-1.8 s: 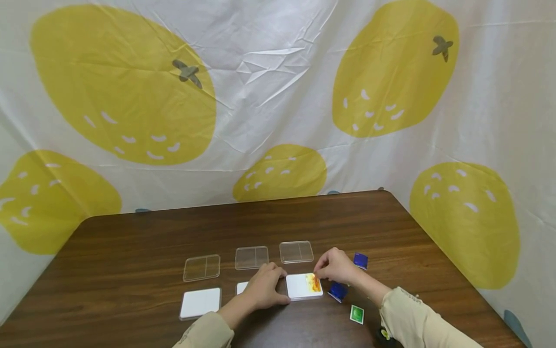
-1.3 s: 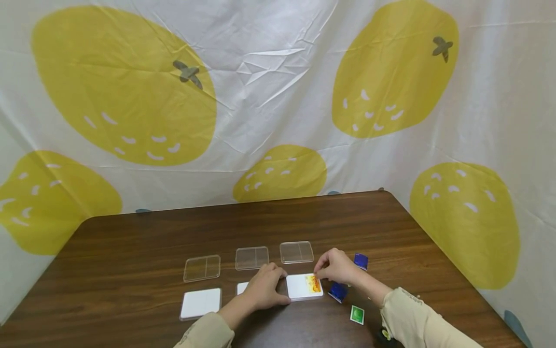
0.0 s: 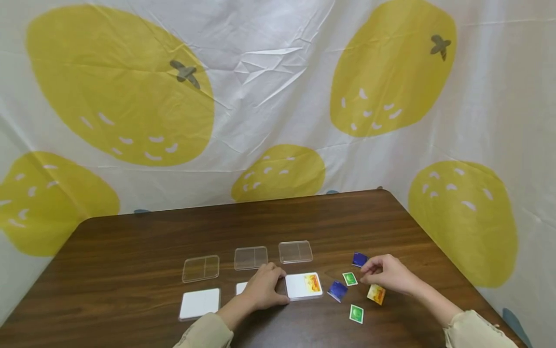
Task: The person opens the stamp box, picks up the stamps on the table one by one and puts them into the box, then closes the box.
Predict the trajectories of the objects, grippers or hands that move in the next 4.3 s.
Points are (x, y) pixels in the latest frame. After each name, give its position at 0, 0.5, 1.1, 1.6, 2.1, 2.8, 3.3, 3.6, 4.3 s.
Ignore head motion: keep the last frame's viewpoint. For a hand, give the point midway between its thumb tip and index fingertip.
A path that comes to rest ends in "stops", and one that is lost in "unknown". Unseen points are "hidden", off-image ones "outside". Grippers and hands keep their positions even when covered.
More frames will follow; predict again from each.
yellow and orange stamp: (376, 295) (376, 294) (376, 294) (376, 295) (376, 297) (355, 292) (330, 282) (318, 282) (301, 284)
right hand: (359, 272) (375, 284) (375, 285) (378, 285) (378, 284) (359, 278) (335, 268) (325, 268) (306, 270)

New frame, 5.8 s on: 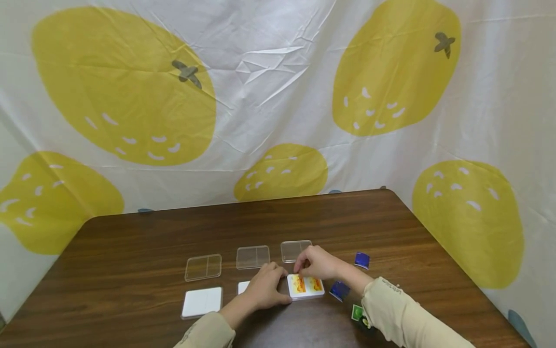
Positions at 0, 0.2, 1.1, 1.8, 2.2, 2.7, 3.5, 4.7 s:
green stamp with white border: (352, 279) (352, 279) (352, 279) (352, 280) (352, 279) (353, 281) (338, 273) (338, 273)
left hand: (292, 282) (292, 281) (250, 288) stops
right hand: (301, 267) (301, 265) (343, 264) (351, 269) (351, 270) (354, 273) (354, 269) (339, 264)

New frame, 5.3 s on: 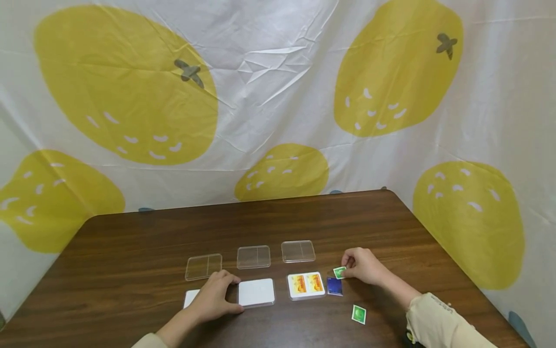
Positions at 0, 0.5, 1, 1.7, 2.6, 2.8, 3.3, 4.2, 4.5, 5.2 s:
green stamp with white border: (340, 273) (345, 272) (343, 268) (314, 271) (267, 289) stops
right hand: (342, 265) (345, 262) (343, 257) (317, 259) (271, 277) (268, 277) (266, 276) (270, 270) (289, 268) (341, 287)

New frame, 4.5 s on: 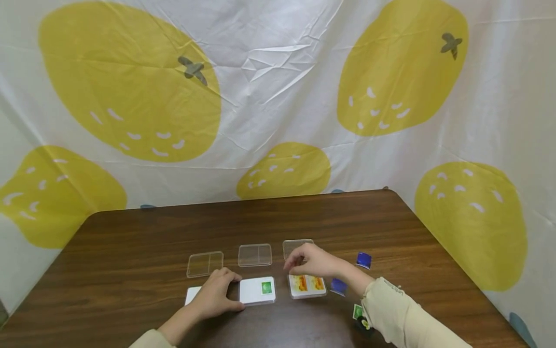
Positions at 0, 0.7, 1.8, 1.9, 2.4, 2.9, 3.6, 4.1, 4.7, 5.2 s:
green stamp with white border: (358, 312) (358, 312) (359, 313) (359, 313) (358, 312) (358, 311) (361, 311) (358, 308) (330, 300) (304, 288)
right hand: (290, 266) (342, 286) (359, 305) (359, 306) (359, 305) (358, 304) (362, 301) (359, 296) (337, 287) (312, 278)

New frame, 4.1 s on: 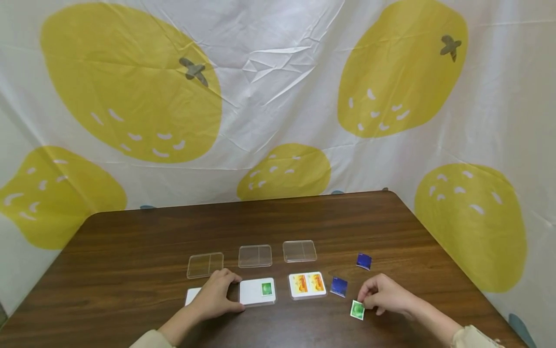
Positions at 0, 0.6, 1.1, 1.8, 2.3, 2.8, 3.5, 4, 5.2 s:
green stamp with white border: (358, 309) (331, 301) (304, 289) (266, 289) (252, 290) stops
left hand: (250, 288) (250, 288) (250, 288) (250, 288) (249, 288) (249, 288) (249, 288) (249, 288) (204, 292)
right hand: (359, 297) (337, 288) (312, 279) (275, 276) (261, 279) (259, 278) (257, 277) (257, 276) (332, 272)

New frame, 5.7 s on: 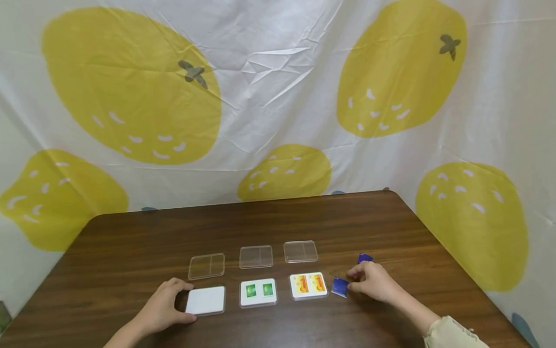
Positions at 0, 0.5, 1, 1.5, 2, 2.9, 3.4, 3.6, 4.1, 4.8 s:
dark blue stamp: (340, 287) (340, 287) (339, 287) (340, 287) (340, 287) (343, 285) (345, 286) (344, 285) (330, 281) (282, 282)
right hand: (346, 276) (345, 278) (344, 279) (345, 280) (346, 280) (348, 273) (350, 272) (350, 272) (336, 267) (291, 266)

